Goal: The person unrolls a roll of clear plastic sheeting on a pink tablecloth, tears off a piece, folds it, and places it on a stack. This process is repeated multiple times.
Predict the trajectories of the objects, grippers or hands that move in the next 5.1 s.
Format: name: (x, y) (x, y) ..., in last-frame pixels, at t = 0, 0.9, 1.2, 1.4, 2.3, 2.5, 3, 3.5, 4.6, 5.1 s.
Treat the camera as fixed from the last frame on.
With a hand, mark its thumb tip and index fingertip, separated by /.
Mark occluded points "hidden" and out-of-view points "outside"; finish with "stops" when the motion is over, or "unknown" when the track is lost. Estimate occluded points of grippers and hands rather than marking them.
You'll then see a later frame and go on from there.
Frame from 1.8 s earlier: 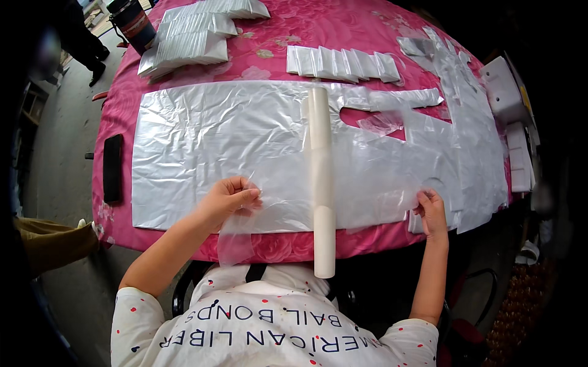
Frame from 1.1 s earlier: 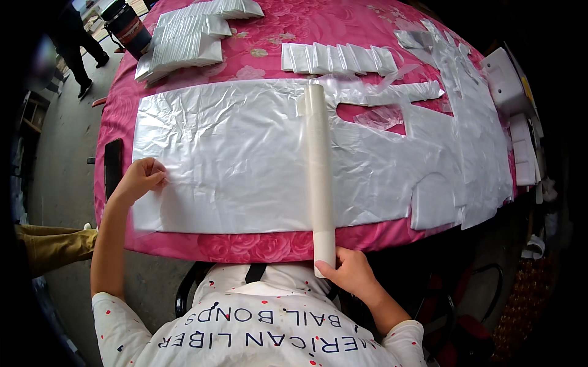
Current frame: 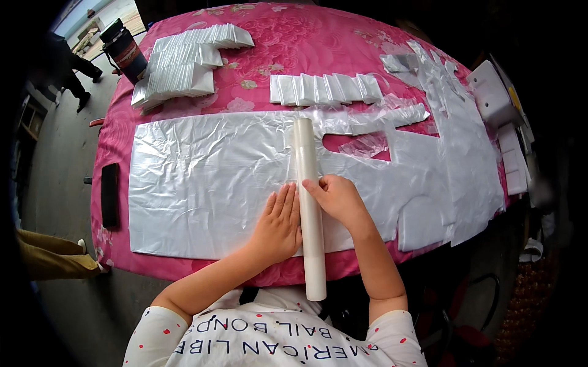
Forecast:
white plastic pipe: (310, 204) (309, 204) (309, 204) (309, 204) (216, 206) (169, 206) (147, 210) (197, 184) (220, 256) (252, 277)
thin clear plastic sheet: (234, 183) (221, 181) (221, 181) (213, 182) (196, 187) (163, 190) (143, 192) (194, 158) (229, 215) (275, 184)
left hand: (299, 225)/(296, 193) (303, 224)/(300, 193) (300, 216)/(298, 189) (279, 177)/(278, 153) (172, 161)/(181, 151) (140, 247)/(142, 233) (168, 281)/(163, 259) (177, 247)/(195, 236) (198, 310)/(212, 301) (184, 294)/(189, 277)
right hand: (304, 184)/(318, 192) (187, 144)/(188, 126) (174, 213)/(168, 180) (247, 216)/(240, 181) (196, 311)/(172, 285) (179, 227)/(166, 204) (134, 196)/(146, 159) (163, 191)/(178, 171) (268, 145)/(270, 149) (309, 121)/(311, 123)

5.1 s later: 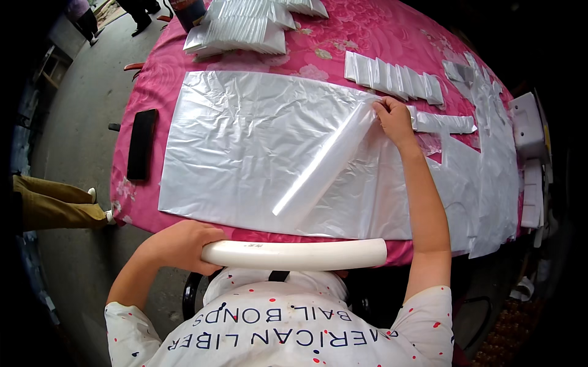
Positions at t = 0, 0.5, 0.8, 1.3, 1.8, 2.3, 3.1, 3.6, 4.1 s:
white plastic pipe: (294, 254) (315, 185) (312, 194) (334, 105) stops
thin clear plastic sheet: (327, 161) (317, 163) (312, 169) (308, 176) (304, 184) (307, 183) (312, 163) (305, 196) (303, 171)
left hand: (216, 266)/(225, 247) (297, 259)/(311, 214) (304, 270)/(314, 228) (297, 267)/(315, 233) (276, 255)/(293, 246) (292, 222)/(293, 184) (295, 193)/(305, 165) (282, 219)/(301, 200) (292, 182)/(274, 147)
right hand: (374, 105)/(375, 107) (345, 102)/(348, 100) (320, 209)/(319, 179) (337, 120)/(333, 96) (318, 222)/(301, 206) (316, 201)/(313, 193) (326, 182)/(317, 162) (319, 211)/(313, 201) (312, 173)/(321, 187)

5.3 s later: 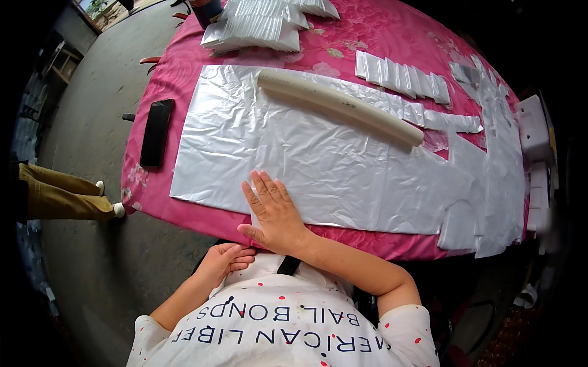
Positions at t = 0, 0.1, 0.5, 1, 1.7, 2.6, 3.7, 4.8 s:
white plastic pipe: (344, 105) (344, 105) (344, 105) (344, 105) (350, 115) (393, 179) (387, 180) (404, 183)
thin clear plastic sheet: (257, 229) (243, 244) (263, 243) (440, 88) stops
thin clear plastic sheet: (317, 156) (317, 156) (317, 156) (317, 156) (317, 156) (328, 152) (297, 151) (308, 148)
left hand: (242, 247)/(249, 248) (239, 247)/(246, 248) (258, 251)/(257, 244) (280, 236)/(285, 223) (312, 209)/(323, 182) (377, 224)/(388, 184) (208, 154)/(209, 150) (360, 199)/(365, 169)
right hand: (238, 228)/(246, 182) (225, 250)/(227, 204) (273, 249)/(257, 232) (446, 91)/(449, 86) (380, 168)/(386, 142) (474, 209)/(477, 204) (354, 252)/(366, 252) (397, 104)/(387, 107)

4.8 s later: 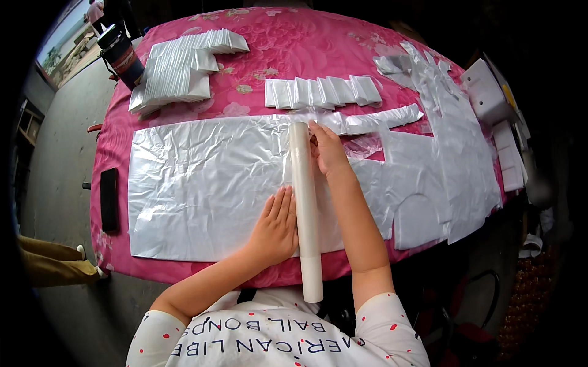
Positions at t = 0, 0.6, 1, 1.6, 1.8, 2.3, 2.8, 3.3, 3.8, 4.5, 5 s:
white plastic pipe: (306, 208) (306, 208) (306, 208) (306, 208) (306, 208) (306, 208) (306, 208) (306, 208) (306, 208) (306, 208) (281, 218)
thin clear plastic sheet: (248, 183) (260, 180) (256, 180) (252, 182) (248, 184) (252, 190) (239, 190) (236, 188) (233, 187) (235, 192) (222, 195)
clear plastic offcut: hidden hidden hidden hidden hidden hidden hidden (315, 155) (347, 136) (408, 173) hidden
left hand: (294, 226)/(292, 196) (297, 229)/(297, 199) (297, 230)/(297, 200) (177, 174)/(156, 154) (146, 175)/(127, 166) (157, 173)/(146, 151) (272, 169)/(271, 161) (276, 190)/(277, 178) (293, 190)/(279, 189) (164, 183)/(171, 184) (97, 215)/(95, 204)
right hand: (313, 122)/(307, 127) (421, 103)/(413, 98) (393, 119)/(410, 103) (403, 127)/(400, 105) (414, 117)/(399, 100) (388, 104)/(378, 93) (282, 196)/(279, 151) (354, 123)/(311, 144) (365, 122)/(353, 118) (412, 149)/(416, 151) (297, 241)/(297, 217)

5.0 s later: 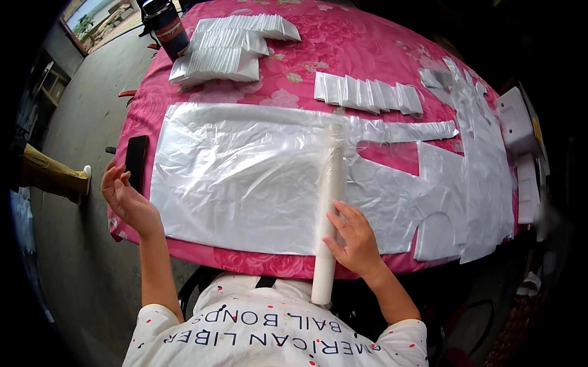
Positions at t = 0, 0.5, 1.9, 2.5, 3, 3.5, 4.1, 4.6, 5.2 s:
white plastic pipe: (329, 211) (334, 214) (194, 211) (160, 196) (139, 197) (203, 180) (225, 171) (232, 179) (234, 216)
thin clear plastic sheet: (262, 179) (259, 172) (210, 172) (186, 168) (176, 163) (233, 145) (246, 143) (247, 154) (248, 192)
left hand: (124, 179)/(123, 167) (299, 161)/(306, 146) (152, 209)/(153, 200) (167, 252)/(157, 237) (164, 284)/(192, 258) (228, 266)/(232, 254) (242, 253)/(239, 239) (233, 268)/(252, 258) (212, 251)/(230, 261)
right hand: (328, 237)/(333, 212) (325, 237)/(324, 210) (198, 239)/(180, 208) (168, 209)/(157, 185) (150, 160)/(158, 151) (208, 163)/(208, 151) (230, 210)/(240, 204) (234, 220)/(237, 202) (248, 229)/(258, 208)

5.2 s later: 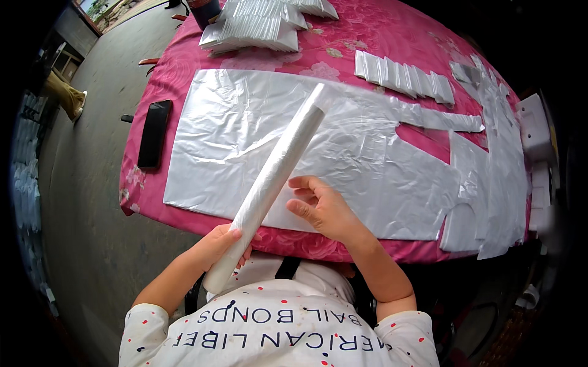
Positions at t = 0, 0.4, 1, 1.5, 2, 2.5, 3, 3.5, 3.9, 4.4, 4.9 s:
white plastic pipe: (268, 188) (264, 214) (274, 209) (272, 257) (326, 208) (331, 191) (330, 201) (379, 172) (341, 141) (355, 110) (355, 110)
thin clear plastic sheet: (280, 165) (281, 186) (288, 190) (385, 163) (331, 165) (335, 160) (331, 162) (327, 169) (326, 171) (325, 178) (324, 181)
left hand: (239, 226)/(255, 239) (240, 256)/(247, 257) (243, 270)/(246, 256) (206, 295)/(215, 286) (255, 207)/(267, 181) (299, 260)/(318, 213) (303, 269)/(323, 229) (303, 259)/(327, 229) (309, 252)/(331, 235) (296, 258)/(311, 244) (294, 252)/(306, 238)
right hand: (286, 202)/(293, 182) (338, 123)/(333, 123) (337, 128)/(337, 134) (431, 111)/(428, 113) (375, 99)/(374, 102) (367, 96)/(364, 97) (333, 212)/(327, 184) (385, 193)/(386, 164) (342, 151)/(331, 129) (338, 208)/(319, 192) (339, 216)/(323, 195)

